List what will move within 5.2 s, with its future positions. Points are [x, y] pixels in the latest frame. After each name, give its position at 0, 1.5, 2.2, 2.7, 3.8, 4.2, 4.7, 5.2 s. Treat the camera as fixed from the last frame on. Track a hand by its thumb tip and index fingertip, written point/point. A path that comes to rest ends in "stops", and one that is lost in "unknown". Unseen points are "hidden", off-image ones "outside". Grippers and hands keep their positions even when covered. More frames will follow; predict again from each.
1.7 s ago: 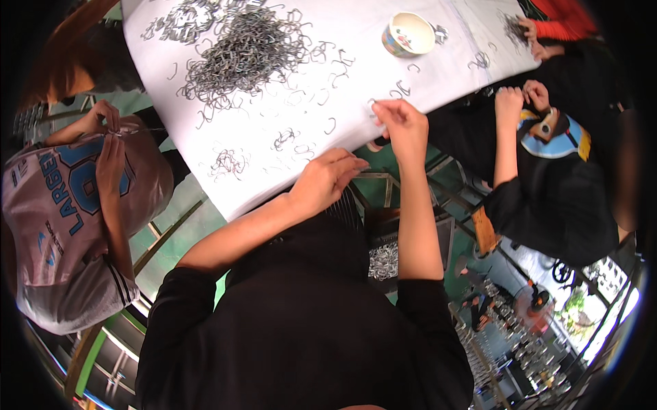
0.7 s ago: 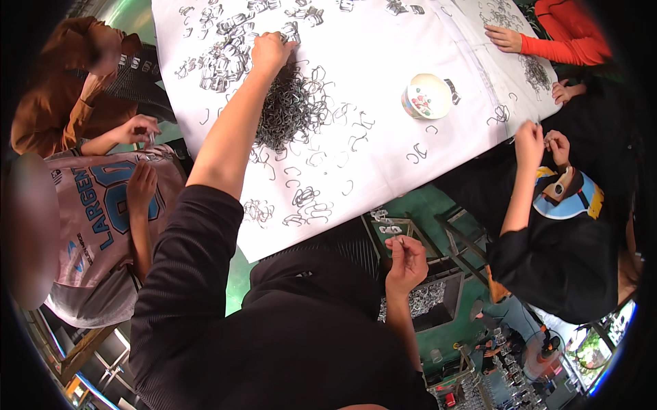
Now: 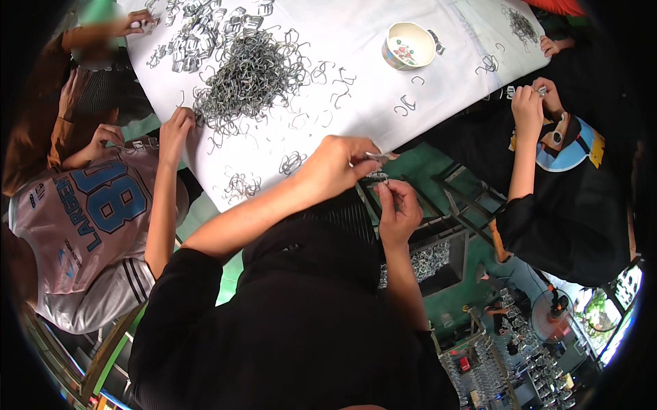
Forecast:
chain of metal buckles and hooks: [376, 177] [388, 193] [357, 189] [393, 211] [372, 376] [414, 408] outside outside
left hand: [372, 164]/[374, 155] [358, 208]/[367, 198] [344, 220]/[357, 211] [349, 283]/[363, 281] outside outside outside [347, 406]/[355, 406]
right hand: [383, 186]/[387, 186] [303, 99]/[301, 97] [361, 126]/[361, 126] [369, 309]/[369, 305] outside outside outside outside

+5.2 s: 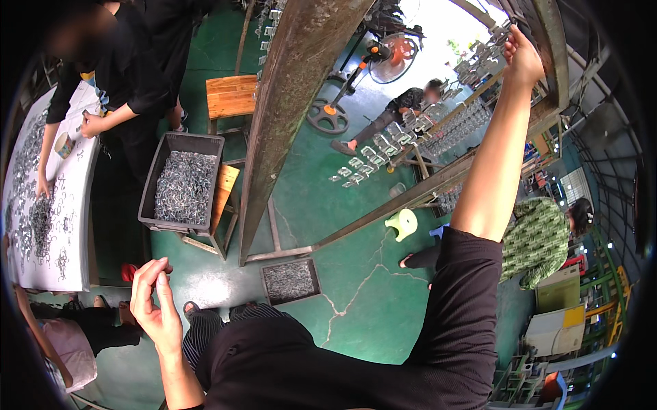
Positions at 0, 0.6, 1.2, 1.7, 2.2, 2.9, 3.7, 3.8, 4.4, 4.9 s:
chain of metal buckles and hooks: [431, 115] [383, 151] [383, 151] hidden hidden hidden hidden hidden hidden hidden
bunch of silver buckles: hidden hidden hidden hidden hidden hidden [37, 162] [39, 161] [49, 175] [43, 177]
left hand: [160, 276]/[163, 262] [147, 285]/[148, 271] [133, 267]/[136, 256] [75, 259]/[75, 248] [46, 243]/[47, 235] [41, 212]/[42, 208] [43, 149]/[37, 152] [44, 150]/[39, 151] [49, 158]/[48, 157] [47, 159]/[48, 158]
right hand: [515, 27]/[512, 31] [438, 119]/[438, 122] [265, 288]/[264, 285] [151, 256]/[152, 254] [72, 198]/[73, 198] [72, 200]/[72, 198] [73, 214]/[73, 213] [76, 214]/[75, 214] [75, 216]/[74, 215] [78, 201]/[79, 200]

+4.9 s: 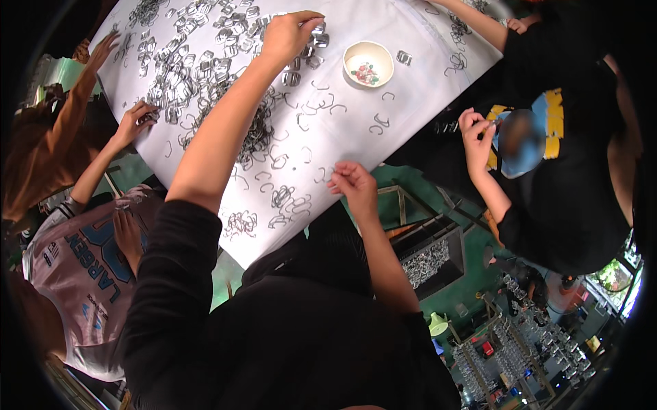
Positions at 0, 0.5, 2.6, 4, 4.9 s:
chain of metal buckles and hooks: hidden [263, 190] [262, 180] [298, 103] [228, 155]
left hand: [320, 27]/[319, 21] [258, 192]/[265, 183] [261, 186]/[260, 177] [298, 106]/[296, 99] [228, 160]/[224, 153]
right hand: [334, 176]/[334, 168] [319, 129]/[324, 119] [297, 105]/[300, 100] [313, 127]/[321, 123] [285, 87]/[287, 84]

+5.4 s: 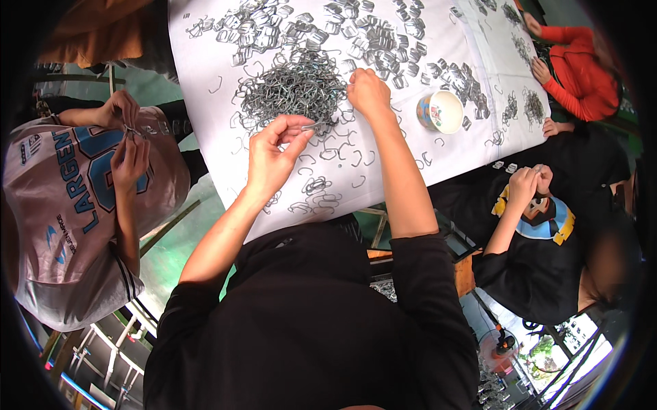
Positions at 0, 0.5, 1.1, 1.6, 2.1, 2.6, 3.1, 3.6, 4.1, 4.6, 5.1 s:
chain of metal buckles and hooks: [310, 126] [317, 124] [364, 111] [413, 155] [380, 235] [367, 255] [362, 238] [386, 227] [399, 226] [389, 232] [389, 231]
left hand: [309, 135]/[308, 124] [313, 133]/[313, 122] [356, 118]/[356, 107] [344, 68]/[332, 56] [384, 205]/[390, 192] [360, 253]/[370, 250] [352, 236]/[362, 231] [375, 230]/[384, 225] [397, 96]/[395, 86] [384, 90]/[385, 83] [388, 231]/[395, 225]
right hand: [350, 85]/[355, 81] [351, 89]/[358, 83] [380, 113]/[390, 113] [421, 170]/[435, 178] [385, 244]/[392, 251] [382, 250]/[387, 250] [377, 149]/[381, 149] [396, 238]/[402, 238] [403, 243]/[412, 249] [394, 243]/[401, 247] [386, 238]/[392, 242]

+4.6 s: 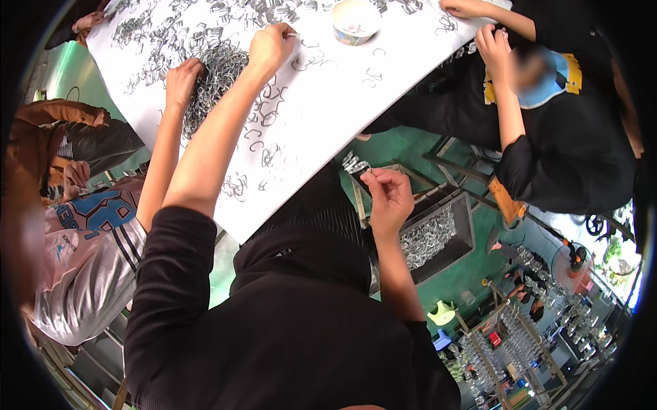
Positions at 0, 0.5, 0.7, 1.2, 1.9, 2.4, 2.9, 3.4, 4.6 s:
chain of metal buckles and hooks: [356, 166] [349, 163] [339, 164] [337, 167] [331, 162] [351, 158] [347, 165] [333, 175] [333, 172]
left hand: [290, 42]/[289, 35] [345, 163]/[350, 154] [339, 167]/[344, 158] [334, 171]/[338, 163] [331, 165]/[334, 156] [277, 42]/[263, 42] [292, 45]/[288, 38] [334, 173]/[344, 158] [329, 179]/[335, 169]
right hand: [369, 176]/[378, 177] [352, 173]/[361, 175] [353, 169]/[362, 166] [298, 71]/[304, 68] [355, 168]/[364, 162] [367, 172]/[381, 170] [360, 175]/[370, 172] [339, 178]/[346, 177] [331, 90]/[327, 89]

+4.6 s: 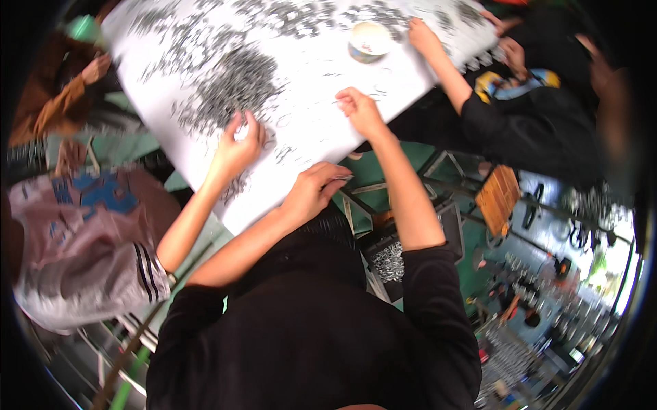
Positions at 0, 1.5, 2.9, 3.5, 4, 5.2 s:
chain of metal buckles and hooks: [344, 177] [384, 188] [355, 183] [336, 194] [333, 209] [351, 184]
left hand: [339, 184]/[346, 174] [342, 115]/[348, 103] [347, 82]/[340, 80] [343, 194]/[345, 187] [340, 214]/[342, 208] [346, 186]/[346, 179]
right hand: [340, 104]/[337, 103] [389, 194]/[390, 192] [366, 193]/[368, 192] [348, 198]/[351, 196] [299, 134]/[295, 130] [365, 182]/[364, 184]

